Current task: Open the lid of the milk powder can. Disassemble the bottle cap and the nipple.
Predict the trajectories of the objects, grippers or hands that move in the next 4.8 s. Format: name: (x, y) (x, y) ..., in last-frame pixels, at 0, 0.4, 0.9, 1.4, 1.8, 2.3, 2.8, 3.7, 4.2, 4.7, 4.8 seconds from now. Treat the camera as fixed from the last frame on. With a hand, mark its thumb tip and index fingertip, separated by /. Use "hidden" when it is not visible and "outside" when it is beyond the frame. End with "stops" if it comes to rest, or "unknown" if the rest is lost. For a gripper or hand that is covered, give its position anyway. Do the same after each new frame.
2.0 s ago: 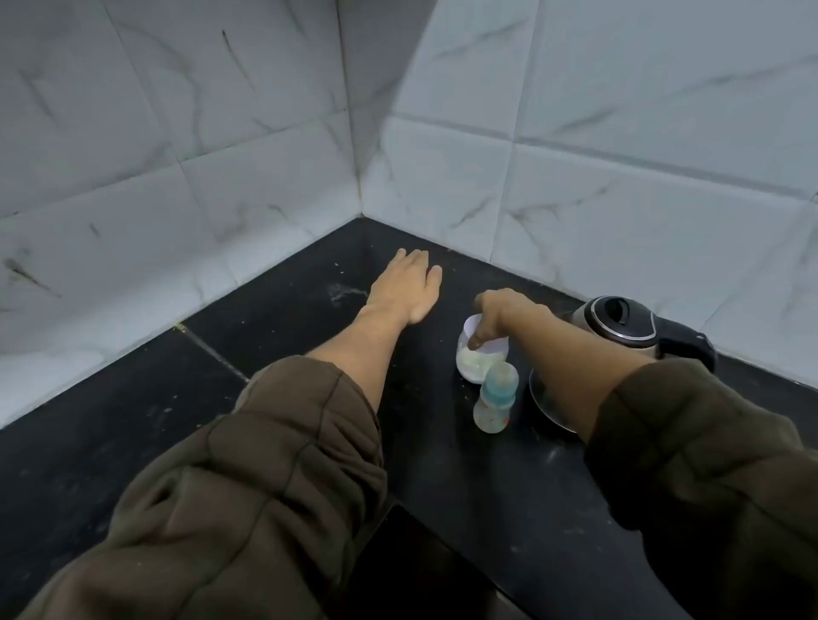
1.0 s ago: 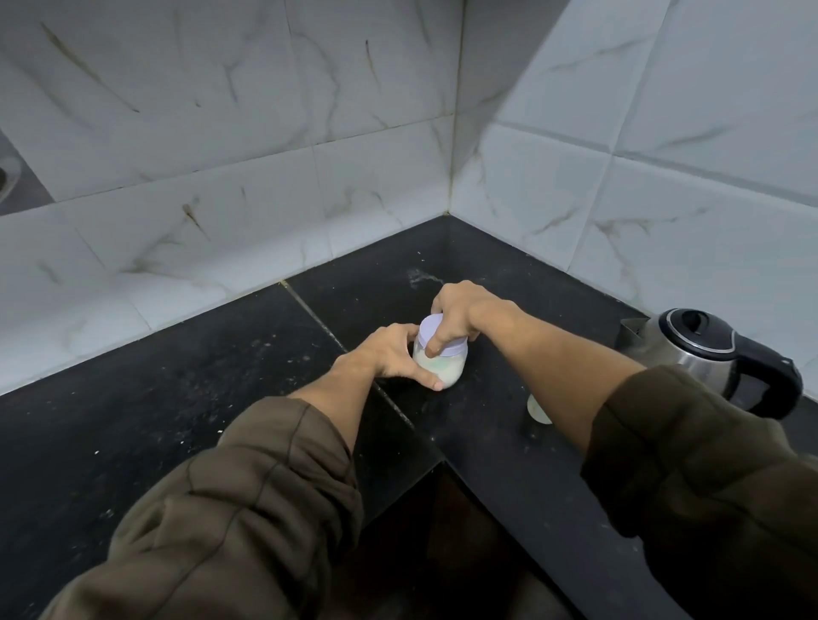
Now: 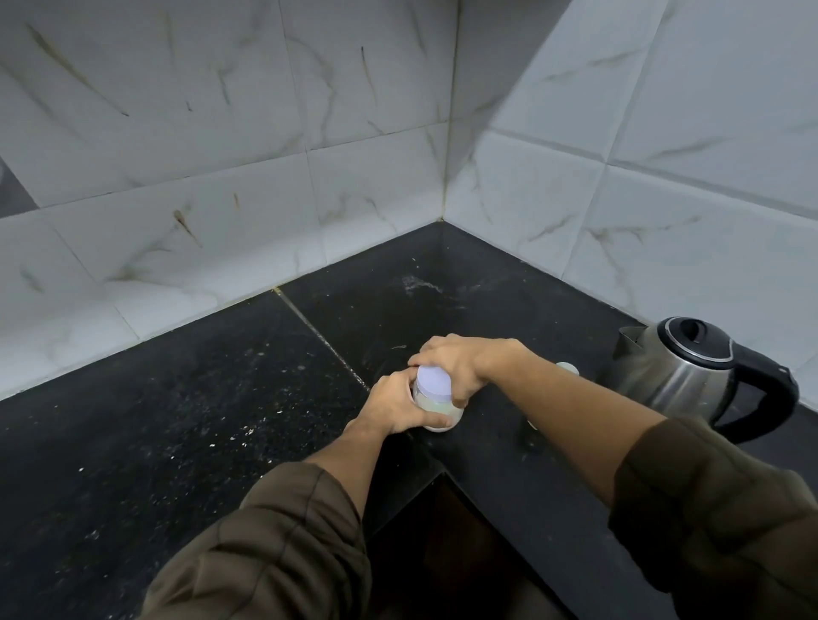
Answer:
clear jar of milk powder: (438, 408) (439, 406) (440, 407) (440, 406) (441, 394) stops
round lavender lid: (436, 381) (437, 373) (437, 375) (437, 375) (431, 320) (414, 343) (410, 349) stops
clear baby bottle: (536, 421) (536, 421) (536, 421) (536, 421) (536, 421) hidden hidden (541, 412) (541, 401) (557, 393) (542, 400)
translucent dome bottle cap: (566, 369) (566, 369) (566, 369) (566, 369) hidden hidden hidden (562, 377) (570, 360) (592, 347) (604, 330)
nipple with teal ring: hidden hidden hidden hidden hidden hidden hidden (553, 392) (556, 375) (573, 363) (566, 370)
left hand: (450, 424)/(430, 386) (449, 425)/(432, 386) (449, 425)/(432, 391) (449, 427)/(433, 392) (451, 433)/(438, 379) (377, 394)/(363, 363) (365, 385)/(367, 363) (516, 353)/(527, 321) (575, 395)/(554, 371) (584, 391)/(576, 370) (575, 396)/(564, 368)
right hand: (457, 403)/(416, 364) (436, 399)/(442, 370) (425, 393)/(449, 369) (426, 396)/(448, 368) (425, 344)/(418, 303) (414, 365)/(430, 346) (416, 368)/(423, 355) (554, 387)/(565, 362) (566, 374)/(574, 367) (582, 365)/(587, 346) (598, 354)/(594, 328)

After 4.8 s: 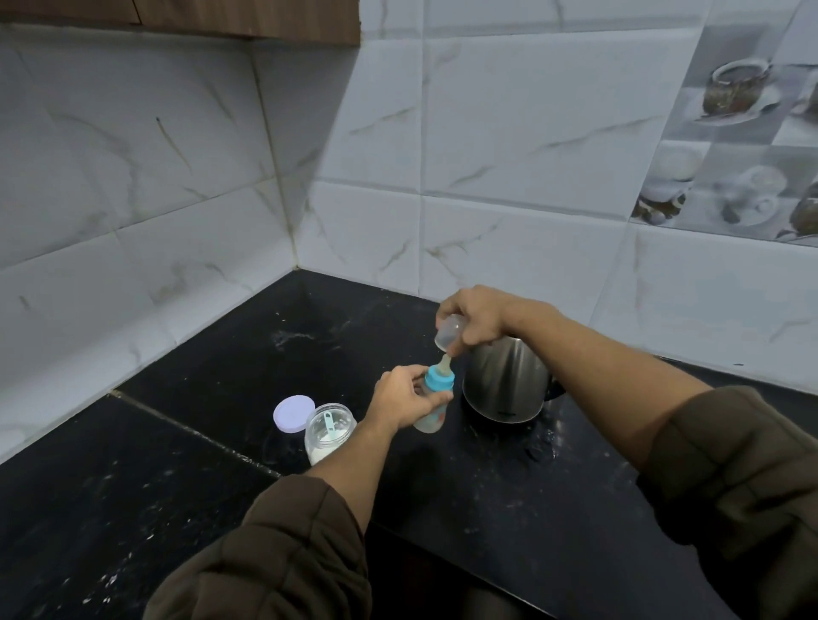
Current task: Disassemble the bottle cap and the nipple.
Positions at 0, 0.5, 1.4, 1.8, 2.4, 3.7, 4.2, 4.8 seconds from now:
clear baby bottle: (432, 409) (431, 398) (440, 412) (422, 394) (413, 403) (419, 410) (417, 404) (418, 412)
translucent dome bottle cap: (451, 334) (500, 434) (525, 478) stops
nipple with teal ring: (440, 376) (433, 365) (446, 384) (423, 358) (416, 370) (423, 367) (484, 445) (496, 457)
left hand: (450, 396)/(437, 375) (447, 382)/(427, 366) (460, 400)/(440, 381) (445, 393)/(423, 375) (429, 401)/(412, 383) (432, 415)/(413, 397) (432, 408)/(410, 395) (435, 419)/(407, 405)
right hand: (455, 355)/(446, 334) (516, 452)/(509, 432) (440, 375)/(459, 363) (413, 373)/(429, 359) (416, 380)/(399, 345) (426, 388)/(423, 362) (492, 460)/(483, 431) (491, 471)/(487, 433)

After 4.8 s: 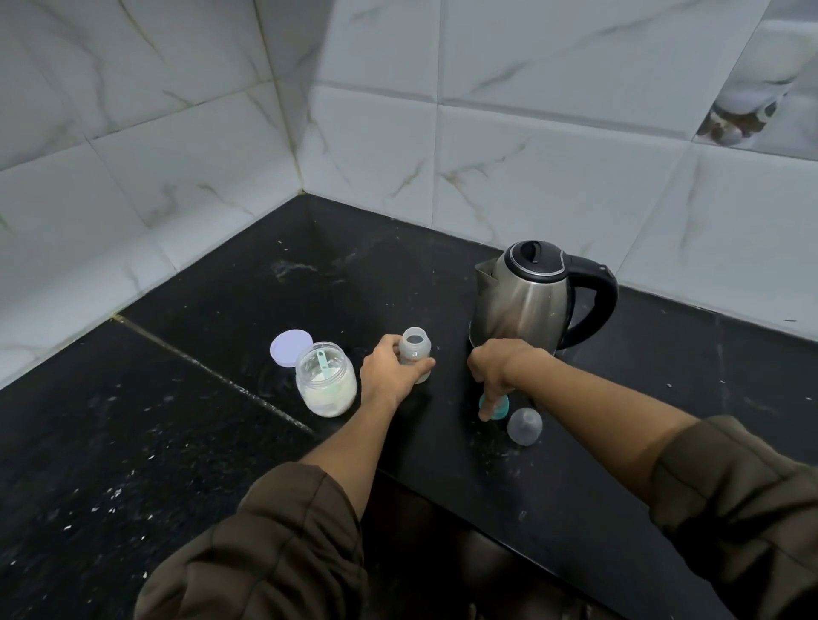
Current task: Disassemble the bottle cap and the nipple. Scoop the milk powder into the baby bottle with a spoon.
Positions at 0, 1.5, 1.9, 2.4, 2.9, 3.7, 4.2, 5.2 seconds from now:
clear jar of milk powder: (326, 381) (324, 384) (313, 359) (313, 332) (299, 328) (309, 355) (308, 377) (304, 375)
small pale green scoop: (322, 363) hidden (324, 347) (318, 332) (312, 317) (323, 322) (335, 316) (434, 300)
left hand: (434, 363)/(406, 346) (336, 407)/(318, 355) (335, 375)/(317, 337) (335, 350)/(315, 309) (325, 345)/(297, 305) (335, 363)/(304, 327) (337, 388)/(295, 349) (434, 375)/(409, 343)
right hand: (488, 420)/(488, 380) (339, 354)/(328, 350) (331, 334)/(331, 326) (334, 325)/(337, 327) (332, 309)/(339, 313) (344, 315)/(347, 316) (356, 313)/(359, 313) (456, 301)/(457, 307)

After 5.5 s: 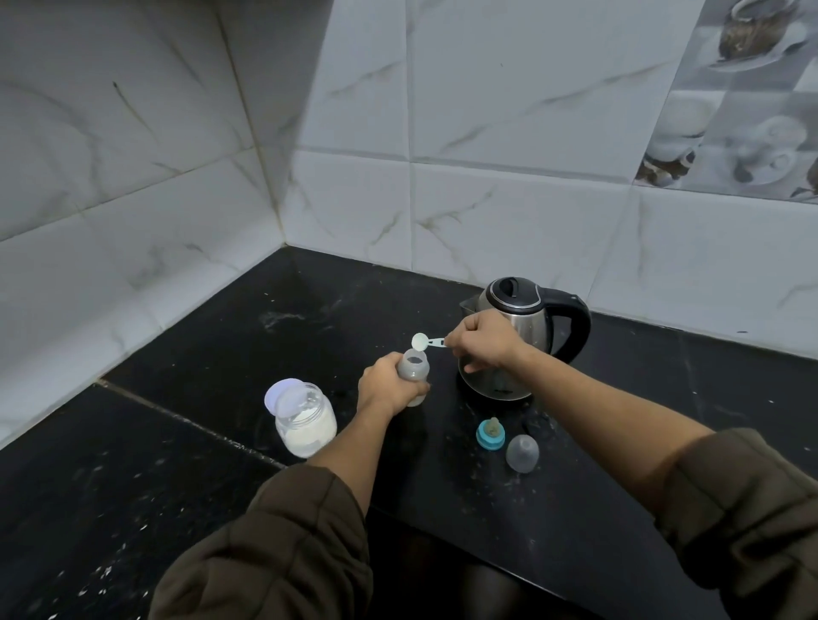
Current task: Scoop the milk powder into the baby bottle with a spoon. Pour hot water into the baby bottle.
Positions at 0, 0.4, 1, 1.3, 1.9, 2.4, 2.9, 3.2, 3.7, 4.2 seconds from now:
clear baby bottle: (413, 377) (408, 361) (411, 358) (413, 357) (410, 405) (414, 411) stops
small pale green scoop: (428, 341) (422, 336) (422, 332) (423, 332) (423, 331) (404, 335) (322, 328) (300, 396) (299, 407) hidden
left hand: (428, 385)/(412, 369) (422, 369)/(409, 346) (428, 365)/(409, 342) (429, 365)/(411, 342) (427, 418)/(410, 402) (432, 433)/(397, 383) (280, 346)/(290, 322) (234, 350)/(237, 327) (291, 328)/(287, 301) (484, 324)/(465, 324)
right hand: (448, 342)/(451, 349) (444, 337)/(450, 340) (444, 335)/(451, 336) (446, 337)/(453, 339) (445, 335)/(448, 340) (428, 332)/(428, 336) (347, 318)/(345, 326) (311, 381)/(317, 387) (328, 323)/(334, 333) (537, 261)/(544, 262)

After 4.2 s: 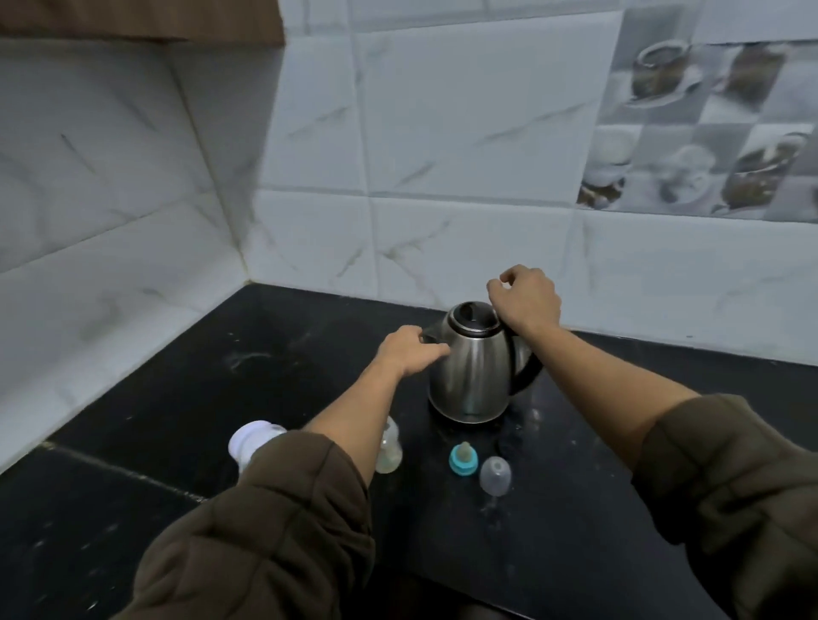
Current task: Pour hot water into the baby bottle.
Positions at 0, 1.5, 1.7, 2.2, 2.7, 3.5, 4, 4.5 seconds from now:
clear baby bottle: (389, 447) (389, 447) (389, 447) (387, 440) (367, 380) (355, 371) stops
steel electric kettle with black handle: (473, 364) (484, 360) (474, 349) (455, 348) (448, 339) (444, 344) stops
left hand: (450, 350)/(432, 351) (406, 400)/(401, 379) (402, 444)/(377, 397) (399, 454)/(389, 426) (385, 383)/(373, 357) (372, 374)/(364, 345) (375, 378)/(369, 348) (376, 379)/(371, 349)
right hand: (496, 285)/(503, 286) (521, 303)/(535, 338) (515, 290)/(531, 322) (494, 282)/(511, 314) (468, 262)/(497, 285) (438, 263)/(468, 280) stops

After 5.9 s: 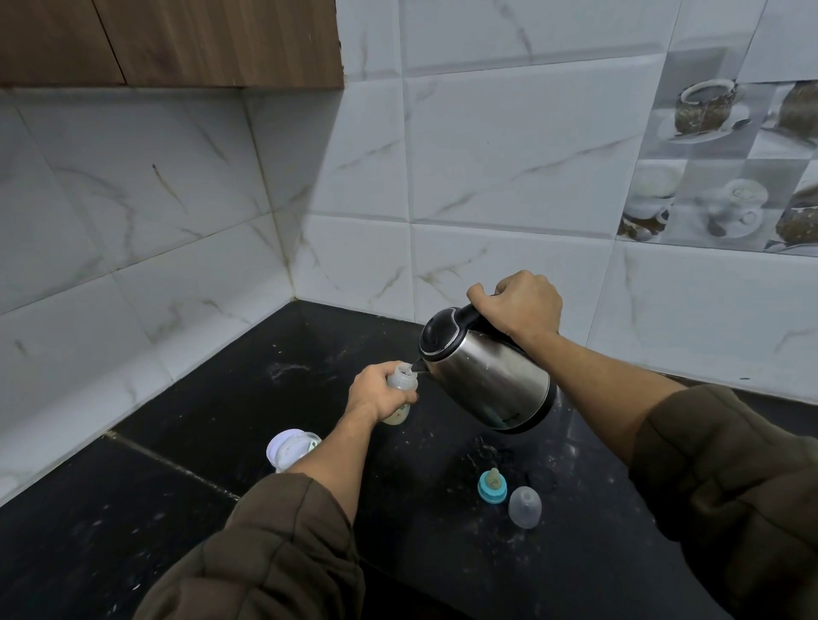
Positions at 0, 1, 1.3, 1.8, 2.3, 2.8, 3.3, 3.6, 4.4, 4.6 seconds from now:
clear baby bottle: (399, 394) (398, 391) (399, 392) (399, 391) (399, 396) (399, 397) (406, 392) (412, 384) (405, 409) (407, 410)
steel electric kettle with black handle: (486, 368) (482, 367) (483, 368) (483, 367) (483, 371) (484, 371) (485, 369) (487, 371) (491, 386) (495, 386)
left hand: (415, 396)/(408, 369) (414, 393)/(406, 365) (414, 394)/(408, 367) (415, 394)/(408, 368) (415, 398)/(408, 370) (416, 398)/(409, 372) (421, 393)/(416, 371) (428, 387)/(421, 363) (420, 415)/(410, 392) (422, 417)/(412, 393)
right hand: (480, 291)/(509, 311) (479, 290)/(507, 308) (478, 290)/(506, 310) (478, 290)/(507, 308) (479, 294)/(507, 313) (480, 295)/(508, 312) (493, 295)/(516, 316) (512, 301)/(534, 325) (533, 327)/(549, 347) (539, 330)/(547, 350)

